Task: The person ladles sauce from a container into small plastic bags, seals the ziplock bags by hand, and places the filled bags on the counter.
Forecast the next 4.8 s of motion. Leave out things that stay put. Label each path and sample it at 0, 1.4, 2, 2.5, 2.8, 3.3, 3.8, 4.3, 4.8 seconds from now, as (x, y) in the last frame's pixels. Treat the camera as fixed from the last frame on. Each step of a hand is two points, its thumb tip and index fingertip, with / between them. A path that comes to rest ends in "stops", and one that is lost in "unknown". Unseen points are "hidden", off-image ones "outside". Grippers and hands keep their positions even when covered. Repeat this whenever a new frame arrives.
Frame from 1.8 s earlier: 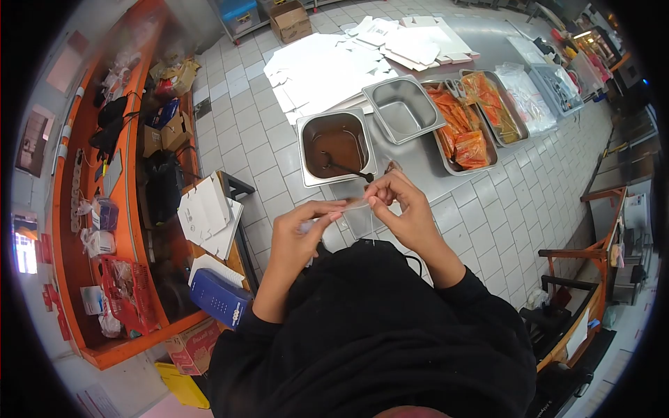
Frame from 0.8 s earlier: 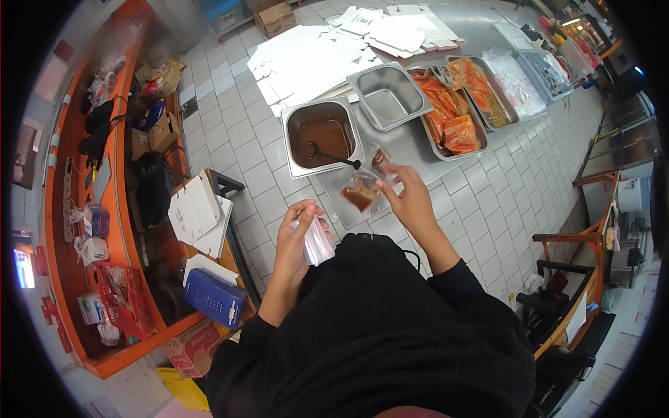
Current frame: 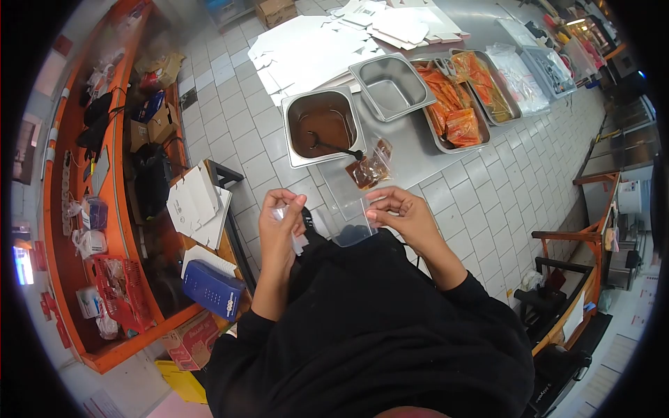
black ladle: (334, 147) (334, 147) (334, 147) (333, 133) (339, 141) (340, 125) (335, 128) (334, 128) (341, 140)
bunch of empty clear ziplock bags: (290, 228) (324, 211) (318, 227) (283, 191) (279, 189) (284, 159) (289, 148) (292, 152) (290, 174)
small clear ziplock bag: (352, 220) (345, 190) (337, 221) (298, 178) (294, 177) (301, 150) (307, 139) (316, 134) (323, 160)
left hand: (308, 199)/(300, 197) (340, 200)/(337, 188) (341, 236)/(338, 206) (306, 187)/(296, 170) (304, 184)/(294, 166) (310, 154)/(298, 143) (315, 139)/(303, 128) (323, 144)/(305, 119) (311, 165)/(298, 135)
right hand: (370, 211)/(369, 200) (363, 186)/(374, 166) (351, 182)/(361, 162) (361, 130)/(358, 132) (383, 126)/(373, 132) (399, 114)/(386, 117) (380, 143)/(377, 140) (343, 130)/(336, 128) (340, 158)/(346, 152)

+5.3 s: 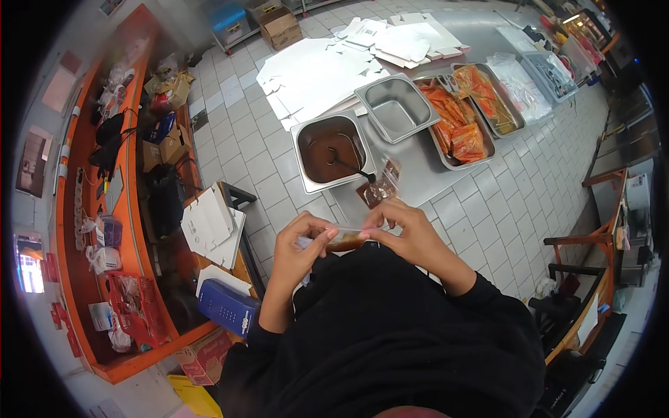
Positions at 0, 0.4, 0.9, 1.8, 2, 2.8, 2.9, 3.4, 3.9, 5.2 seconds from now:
black ladle: (350, 167) (350, 167) (350, 167) (350, 167) (350, 167) (350, 167) (350, 167) (350, 167) (343, 158) (347, 154)
bunch of empty clear ziplock bags: (303, 243) (331, 257) (347, 260) (337, 263) (347, 241) (327, 236) (323, 233) (340, 247) (302, 220) (300, 170)
small clear ziplock bag: (346, 238) (353, 248) (394, 175) stops
small clear ziplock bag: hidden hidden hidden (389, 219) (383, 210) (352, 225) (353, 226) (355, 234) (316, 206) (319, 158)
left hand: (334, 231)/(332, 230) (354, 248)/(349, 243) (346, 229)/(346, 227) (347, 245)/(344, 244) (368, 238)/(360, 231) (350, 239)/(343, 234) (343, 226)/(334, 221) (355, 245)/(353, 225) (327, 219)/(315, 198) (327, 164)/(311, 152)
right hand: (367, 228)/(374, 224) (366, 247)/(369, 242) (366, 240)/(373, 222) (401, 217)/(407, 212) (382, 231)/(391, 224) (367, 230)/(370, 214) (359, 236)/(369, 213) (366, 245)/(366, 233) (363, 165)/(365, 159) (390, 168)/(389, 165)

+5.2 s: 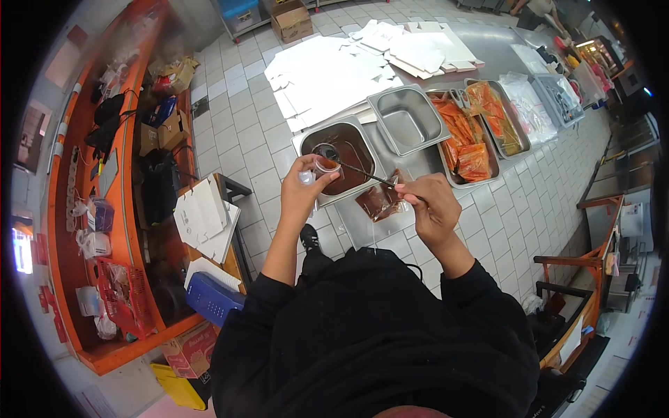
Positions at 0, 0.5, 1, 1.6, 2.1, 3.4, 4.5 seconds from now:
black ladle: (363, 172) (353, 174) (345, 188) stops
bunch of empty clear ziplock bags: (306, 178) (310, 186) (298, 217) (309, 255) (341, 274) (350, 271) (334, 260)
small clear ziplock bag: (326, 167) (333, 169) (335, 210) (356, 261) (372, 275) (405, 196) hidden
left hand: (335, 174)/(319, 159) (337, 184)/(320, 163) (324, 210)/(315, 182) (342, 251)/(341, 246) (364, 270)/(363, 262) (354, 243)/(354, 245) (340, 240)/(342, 227)
right hand: (405, 192)/(404, 188) (370, 174)/(363, 169) (347, 210)/(351, 206) (373, 259)/(377, 253) (378, 274)/(381, 268) (374, 255)/(378, 246) (383, 235)/(378, 238)

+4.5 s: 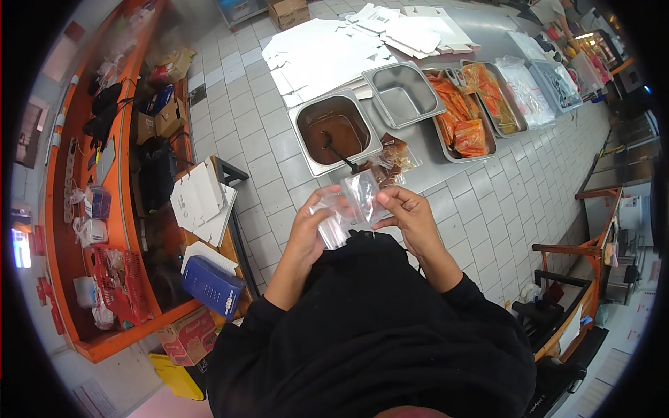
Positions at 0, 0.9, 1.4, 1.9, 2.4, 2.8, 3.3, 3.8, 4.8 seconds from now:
black ladle: (340, 155) (340, 155) (340, 155) (340, 155) (340, 155) (343, 132) (350, 146) (352, 122) hidden
bunch of empty clear ziplock bags: (329, 227) (324, 210) (327, 244) (330, 212) (332, 232) (301, 192) (280, 183) (291, 156) (303, 152)
small clear ziplock bag: (361, 198) (344, 196) (361, 202) (353, 195) (354, 229) (317, 179) (295, 172) (310, 147) (328, 139)
left hand: (335, 205)/(337, 192) (355, 207)/(345, 202) (342, 205)/(352, 206) (345, 206)/(342, 195) (352, 235)/(349, 209) (321, 181)/(317, 173) (305, 178)/(295, 165) (317, 150)/(302, 138) (333, 152)/(319, 134)
right hand: (379, 197)/(373, 202) (369, 203)/(379, 188) (374, 190)/(366, 192) (367, 194)/(381, 176) (359, 232)/(357, 211) (356, 142)/(359, 135) (393, 129)/(381, 139) (407, 114)/(393, 122) (348, 137)/(341, 137)

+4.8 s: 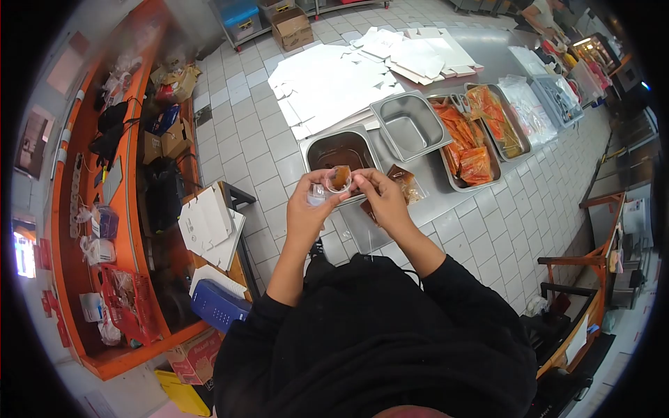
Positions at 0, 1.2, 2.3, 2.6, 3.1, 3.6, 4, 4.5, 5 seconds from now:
bunch of empty clear ziplock bags: (316, 194) (323, 252) (345, 259) (358, 257) (350, 270) (352, 251) (343, 278) (345, 252) (327, 258)
small clear ziplock bag: (339, 179) (368, 258) (404, 225) (414, 191) hidden hidden hidden hidden hidden
small clear ziplock bag: hidden hidden hidden hidden (389, 235) (373, 239) (383, 241) (370, 236) (347, 247)
left hand: (345, 195)/(331, 175) (352, 246)/(351, 246) (369, 246)/(361, 235) (372, 240)/(363, 233) (372, 253)/(367, 237) (378, 249)/(364, 242) (366, 246)/(364, 245) (361, 243)/(362, 234) (355, 262)/(350, 235)
right hand: (359, 179)/(352, 177) (389, 255)/(397, 247) (412, 230)/(416, 221) (373, 261)/(376, 249) (412, 232)/(412, 233) (378, 251)/(379, 242) (395, 230)/(385, 227) (379, 236)/(385, 222) (371, 216)/(381, 199)

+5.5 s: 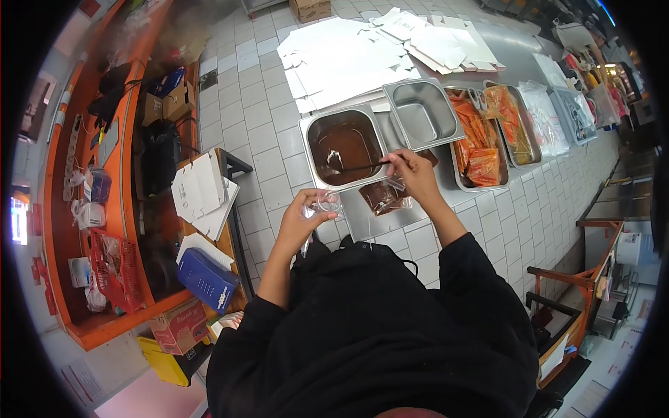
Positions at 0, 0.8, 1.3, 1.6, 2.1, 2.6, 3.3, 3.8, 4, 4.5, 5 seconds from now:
black ladle: (358, 167) (376, 155) (386, 161) (363, 167) (350, 182) stops
bunch of empty clear ziplock bags: (309, 213) (311, 180) (315, 171) (316, 176) (306, 213) (304, 229) (348, 247) (360, 267) (367, 251) (348, 270) (344, 244)
small clear ziplock bag: (328, 203) (331, 170) (336, 158) (340, 158) (344, 197) (359, 214) (382, 258) hidden hidden hidden hidden
small clear ziplock bag: hidden hidden hidden hidden hidden hidden hidden hidden (384, 251) (391, 226) (368, 232)
left hand: (336, 215)/(324, 195) (339, 177)/(322, 161) (345, 167)/(330, 151) (346, 174)/(331, 151) (332, 198)/(328, 170) (343, 224)/(339, 214) (379, 249)/(373, 242) (366, 227)/(360, 229) (374, 243)/(366, 227) (368, 250)/(372, 234) (371, 243)/(358, 235)
right hand: (390, 157)/(385, 159) (440, 153)/(424, 156) (432, 176)/(428, 171) (394, 165)/(391, 158) (357, 195)/(357, 191) (376, 214)/(379, 207) (397, 251)/(399, 243) (364, 262)/(368, 257) (387, 247)/(386, 244) (415, 231)/(410, 225) (376, 245)/(382, 235)

